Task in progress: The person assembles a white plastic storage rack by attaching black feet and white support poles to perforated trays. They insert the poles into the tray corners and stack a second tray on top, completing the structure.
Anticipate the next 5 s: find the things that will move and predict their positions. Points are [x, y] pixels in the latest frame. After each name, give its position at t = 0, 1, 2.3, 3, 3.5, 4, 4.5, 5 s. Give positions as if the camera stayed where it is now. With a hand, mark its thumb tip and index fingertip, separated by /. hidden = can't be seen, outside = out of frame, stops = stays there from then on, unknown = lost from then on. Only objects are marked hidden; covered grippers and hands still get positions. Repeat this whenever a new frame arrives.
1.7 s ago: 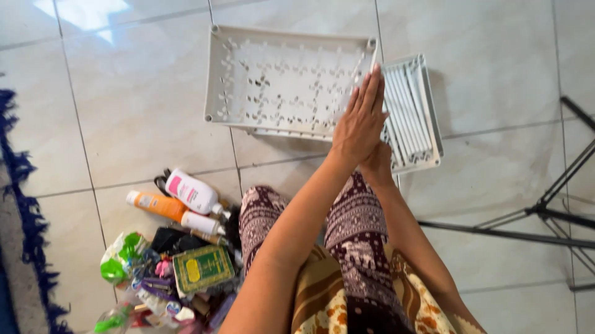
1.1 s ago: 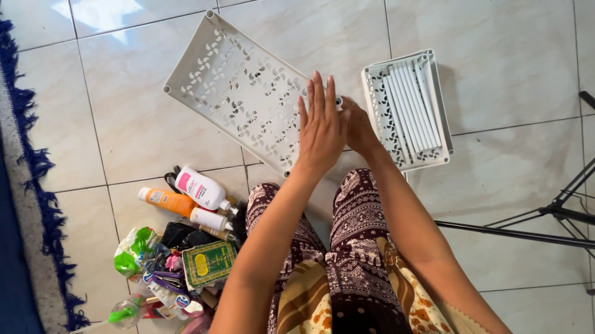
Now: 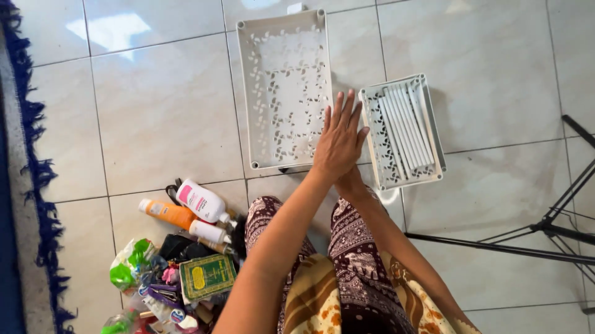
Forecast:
white two-tier plastic rack with black wheels: [286, 91] [293, 88] [305, 163] [304, 158] [292, 142] [294, 141] [262, 149] [296, 124]
left hand: [368, 127]/[358, 100] [252, 122]/[258, 123] [245, 69]/[256, 95] [246, 85]/[244, 82] [289, 179]/[263, 159] [308, 176]/[281, 152] [269, 169]/[242, 148] [256, 163]/[245, 148]
right hand: [327, 157]/[329, 132] [333, 115]/[338, 106] [306, 60]/[311, 87] [313, 66]/[315, 60] [336, 162]/[344, 140] [351, 156]/[341, 148] [327, 163]/[337, 150] [356, 146]/[371, 135]

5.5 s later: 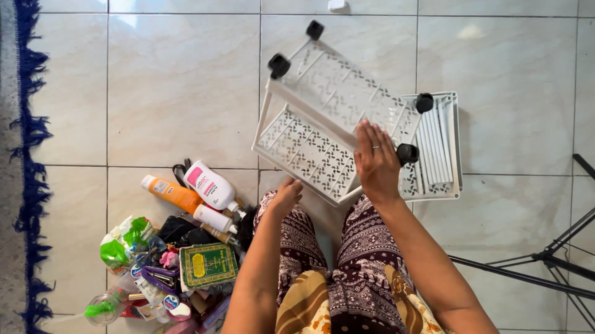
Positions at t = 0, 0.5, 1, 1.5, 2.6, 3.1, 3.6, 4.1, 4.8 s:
white two-tier plastic rack with black wheels: [337, 121] [328, 129] [327, 127] [324, 123] [324, 132] [336, 136] [332, 134] [335, 127] [339, 118]
left hand: [299, 179]/[296, 174] [270, 149]/[247, 135] [349, 178]/[338, 137] [369, 174]/[366, 131] [370, 192]/[373, 136] [265, 156]/[265, 147] [274, 158]/[261, 146] [280, 163]/[268, 151] [295, 166]/[255, 161]
right hand: [356, 149]/[360, 125] [357, 175]/[335, 160] [394, 147]/[398, 146] [390, 147]/[391, 155] [393, 98]/[401, 81] [268, 102]/[261, 80] [273, 101]/[282, 64] [294, 167]/[286, 142] [331, 152]/[320, 118]

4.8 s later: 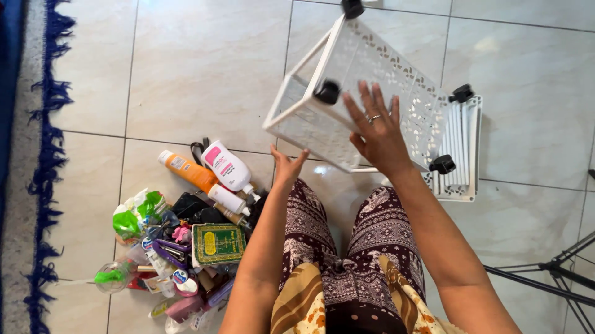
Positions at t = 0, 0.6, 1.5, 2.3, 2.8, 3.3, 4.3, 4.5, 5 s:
white two-tier plastic rack with black wheels: [361, 102] [363, 93] [362, 81] [365, 90] [359, 94] [357, 94] [351, 100] [352, 99] [341, 101]
white plastic support pole: hidden hidden hidden [455, 118] [556, 99] [553, 125] [497, 133] [503, 134] [479, 141]
left hand: [308, 149]/[269, 141] [299, 117]/[284, 85] [357, 122]/[376, 116] [358, 135]/[368, 131] [354, 136]/[364, 136] [351, 134]/[361, 133] [349, 135]/[360, 133] [350, 138]/[359, 134] [388, 147]/[387, 145]
right hand: [352, 134]/[347, 97] [411, 116]/[429, 98] [375, 149]/[368, 149] [426, 158]/[430, 158] [459, 137]/[461, 134] [438, 143]/[446, 135] [422, 137]/[432, 133] [423, 138]/[433, 132] [427, 153]/[438, 134]

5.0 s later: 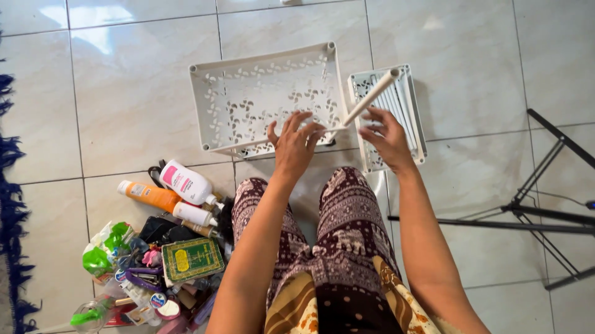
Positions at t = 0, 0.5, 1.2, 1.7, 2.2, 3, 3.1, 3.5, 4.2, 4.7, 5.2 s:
white two-tier plastic rack with black wheels: [268, 100] [271, 91] [271, 95] [268, 93] [271, 97] [271, 100] [270, 100] [269, 101] [281, 94] [287, 79] [290, 80]
white plastic support pole: hidden [384, 116] [408, 4] outside outside outside outside [349, 2] outside stops
left hand: [323, 134]/[322, 132] [322, 134]/[322, 132] [323, 136]/[322, 134] [320, 135]/[320, 133] [322, 135]/[321, 134] [321, 138]/[320, 136] [321, 137]/[320, 135] [321, 137]/[321, 136] [332, 134]/[330, 133] [341, 121]/[338, 119] [344, 121]/[343, 120]
right hand: [363, 132]/[370, 112] [388, 156]/[394, 150] [362, 52]/[367, 45] [334, 34]/[339, 30] [334, 35]/[338, 30] [335, 42]/[339, 36] [335, 42]/[339, 35] [333, 44]/[338, 38] [391, 126]/[389, 123] [391, 151]/[397, 147] [380, 153]/[385, 154]

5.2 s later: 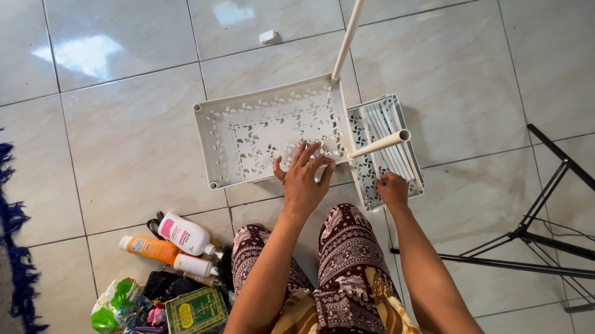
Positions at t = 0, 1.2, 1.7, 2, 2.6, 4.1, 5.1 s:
white two-tier plastic rack with black wheels: [272, 132] [280, 120] [295, 131] [296, 134] [294, 135] [304, 125] [290, 125]
white plastic support pole: hidden [221, 104] [199, 83] [188, 86] [174, 101] [164, 78] [164, 78]
white plastic support pole: hidden hidden hidden hidden hidden [396, 134] [340, 138]
left hand: [332, 167]/[330, 165] [231, 169]/[208, 153] [238, 156]/[222, 136] [240, 159]/[223, 139] [240, 160]/[223, 141] [360, 175]/[369, 159] [321, 175]/[320, 161]
right hand: [376, 180]/[381, 180] [229, 141]/[235, 130] [218, 118]/[220, 108] [212, 118]/[215, 109] [211, 122]/[208, 112] [403, 172]/[407, 166] [321, 179]/[328, 167]

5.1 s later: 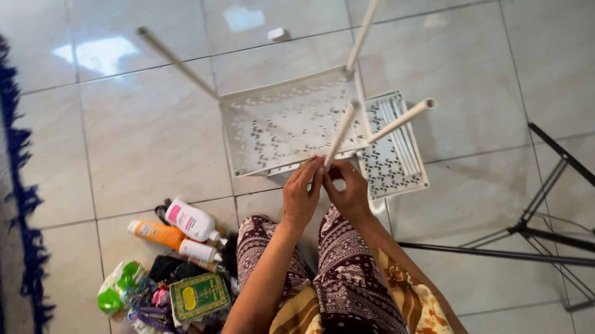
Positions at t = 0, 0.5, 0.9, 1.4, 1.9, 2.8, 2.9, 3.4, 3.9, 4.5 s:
white two-tier plastic rack with black wheels: [294, 122] [288, 122] [285, 125] [285, 127] [281, 127] [294, 150] [289, 151] [269, 159] [271, 166] [271, 169]
white plastic support pole: [401, 122] [401, 122] [401, 122] [401, 122] [401, 122] [401, 122] [401, 122] [379, 133] [379, 134] [374, 141]
white plastic support pole: [340, 135] [222, 126] [215, 146] [224, 150] [224, 153] [228, 167] [211, 170] [182, 192] [182, 195] [181, 197]
left hand: [322, 170]/[321, 157] [228, 168]/[222, 157] [226, 173]/[220, 163] [227, 175]/[220, 166] [226, 171]/[219, 161] [236, 186]/[227, 175] [224, 181]/[207, 168] [151, 156]/[177, 172] [141, 154]/[162, 174] [133, 145]/[158, 169]
right hand: [322, 174]/[328, 163] [232, 172]/[232, 165] [233, 173]/[228, 164] [234, 175]/[235, 169] [233, 177]/[231, 171] [246, 193]/[242, 175] [256, 181]/[255, 165] [420, 95]/[401, 120] [411, 98]/[403, 128] [403, 113]/[391, 143]

